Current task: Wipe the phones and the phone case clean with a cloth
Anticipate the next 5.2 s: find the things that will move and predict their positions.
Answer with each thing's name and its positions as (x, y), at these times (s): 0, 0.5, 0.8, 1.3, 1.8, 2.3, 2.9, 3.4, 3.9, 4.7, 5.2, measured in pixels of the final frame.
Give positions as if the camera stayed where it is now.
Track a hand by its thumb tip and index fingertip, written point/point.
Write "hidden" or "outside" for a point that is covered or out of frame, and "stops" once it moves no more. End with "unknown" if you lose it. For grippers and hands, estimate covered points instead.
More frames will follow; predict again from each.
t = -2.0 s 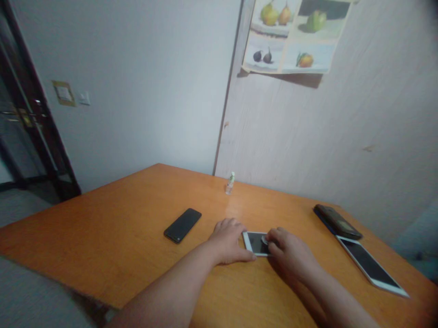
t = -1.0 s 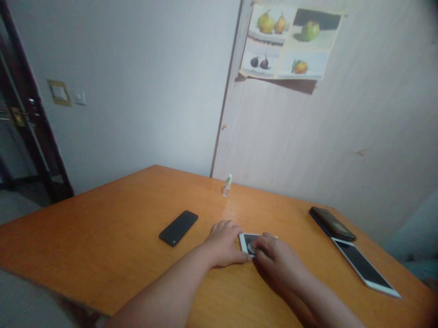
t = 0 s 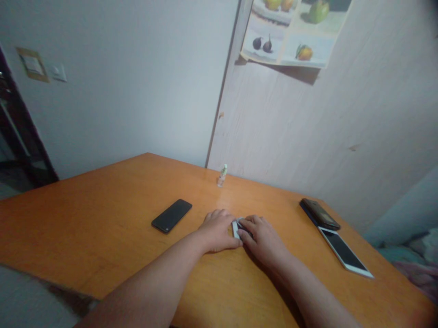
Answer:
small white wiping cloth: (240, 223) (252, 224) (243, 232) (255, 237) (265, 236) (270, 229) (251, 227) (252, 224) (259, 229) (246, 233) (250, 236)
right hand: (241, 232)/(238, 230) (256, 232)/(251, 230) (251, 244)/(244, 241) (266, 242)/(260, 241) (272, 242)/(268, 243) (273, 234)/(270, 232) (259, 232)/(250, 228) (257, 227)/(251, 225) (263, 227)/(262, 231) (250, 233)/(247, 234) (256, 238)/(252, 238)

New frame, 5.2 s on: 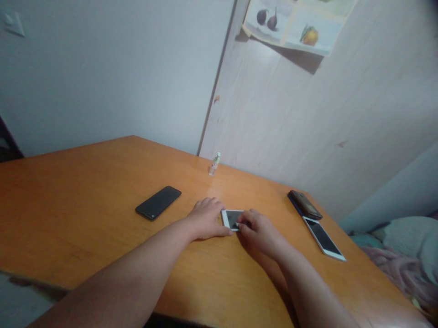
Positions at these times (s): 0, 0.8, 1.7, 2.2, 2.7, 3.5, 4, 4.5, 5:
small white wiping cloth: (238, 224) (235, 225) (234, 211) (227, 212) (232, 219) (230, 216) (227, 215) (236, 220) (242, 223)
right hand: (244, 226)/(240, 226) (241, 227)/(237, 227) (241, 221)/(232, 218) (232, 226)/(226, 214) (239, 230)/(229, 233) (233, 233)/(226, 221) (227, 230)/(221, 223) (235, 235)/(233, 226) (240, 237)/(239, 229)

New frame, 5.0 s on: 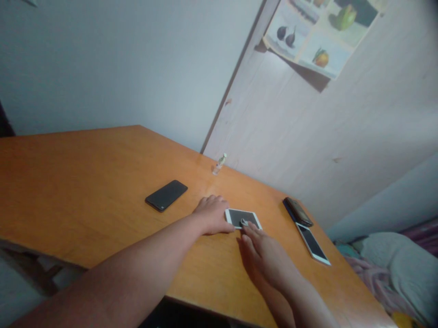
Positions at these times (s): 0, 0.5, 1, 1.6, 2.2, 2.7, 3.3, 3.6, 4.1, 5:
white smartphone: (243, 219) (243, 219) (242, 219) (240, 218) (240, 218) (240, 217) (242, 219) (240, 218) (240, 218) (247, 197)
small white wiping cloth: (244, 222) (247, 223) (248, 222) (248, 212) (250, 211) (248, 209) (245, 217) (243, 211) (250, 211) hidden
left hand: (235, 230)/(228, 212) (235, 229)/(228, 212) (235, 230)/(228, 212) (233, 228)/(228, 212) (234, 229)/(228, 212) (233, 228)/(228, 212) (234, 229)/(229, 212) (234, 228)/(229, 212) (232, 228)/(228, 212) (243, 203)/(234, 190)
right hand: (242, 235)/(239, 227) (248, 235)/(243, 228) (249, 234)/(245, 226) (248, 223)/(244, 215) (250, 221)/(245, 212) (249, 221)/(245, 212) (245, 230)/(241, 220) (244, 222)/(240, 215) (253, 216)/(247, 215) (259, 207)/(254, 211)

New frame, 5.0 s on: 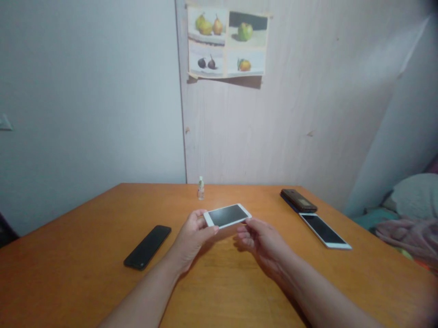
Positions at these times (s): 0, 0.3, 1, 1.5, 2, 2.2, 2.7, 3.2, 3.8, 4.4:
white smartphone: (227, 216) (230, 219) (232, 224) (230, 226) (229, 225) (229, 227) (230, 230) (230, 227) (227, 229) (227, 231)
left hand: (220, 227)/(212, 214) (219, 225)/(213, 215) (217, 226)/(222, 221) (223, 230)/(221, 228) (220, 226)/(218, 224) (219, 227)/(220, 218) (230, 236)/(234, 229) (227, 228)/(230, 227) (226, 233)/(225, 215) (227, 232)/(232, 225)
right hand: (245, 220)/(242, 226) (246, 218)/(246, 223) (244, 220)/(242, 216) (241, 226)/(243, 229) (248, 221)/(243, 220) (244, 223)/(240, 227) (237, 233)/(227, 227) (234, 232)/(233, 216) (235, 237)/(226, 233) (232, 237)/(225, 236)

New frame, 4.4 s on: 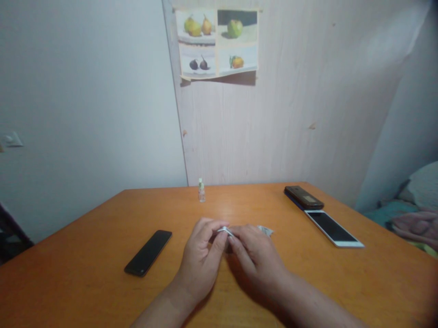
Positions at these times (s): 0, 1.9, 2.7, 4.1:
white smartphone: (225, 234) (219, 230) stops
left hand: (225, 235)/(230, 228) (209, 220)/(205, 214) (214, 228)/(204, 217) (211, 230)/(207, 224)
right hand: (230, 241)/(224, 240) (234, 232)/(238, 243) (234, 232)/(237, 238) (258, 231)/(261, 228)

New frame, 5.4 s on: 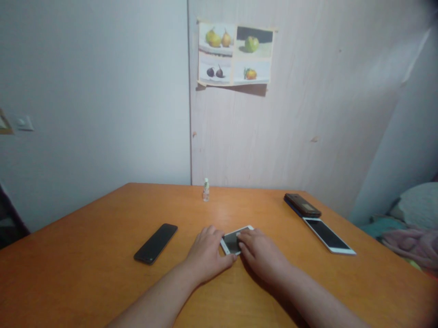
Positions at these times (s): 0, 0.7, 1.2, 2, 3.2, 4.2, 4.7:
small white wiping cloth: (239, 236) (248, 231) (240, 231) (243, 229) (235, 232) (249, 233) (246, 235)
left hand: (233, 257)/(227, 245) (235, 257)/(226, 245) (235, 256)/(226, 245) (236, 257)/(228, 241) (236, 255)/(228, 231) (239, 261)/(230, 244) (236, 259)/(230, 244)
right hand: (241, 244)/(238, 247) (245, 242)/(239, 242) (238, 244)/(235, 242) (241, 237)/(238, 233) (238, 244)/(234, 236) (247, 248)/(244, 241) (245, 252)/(240, 244)

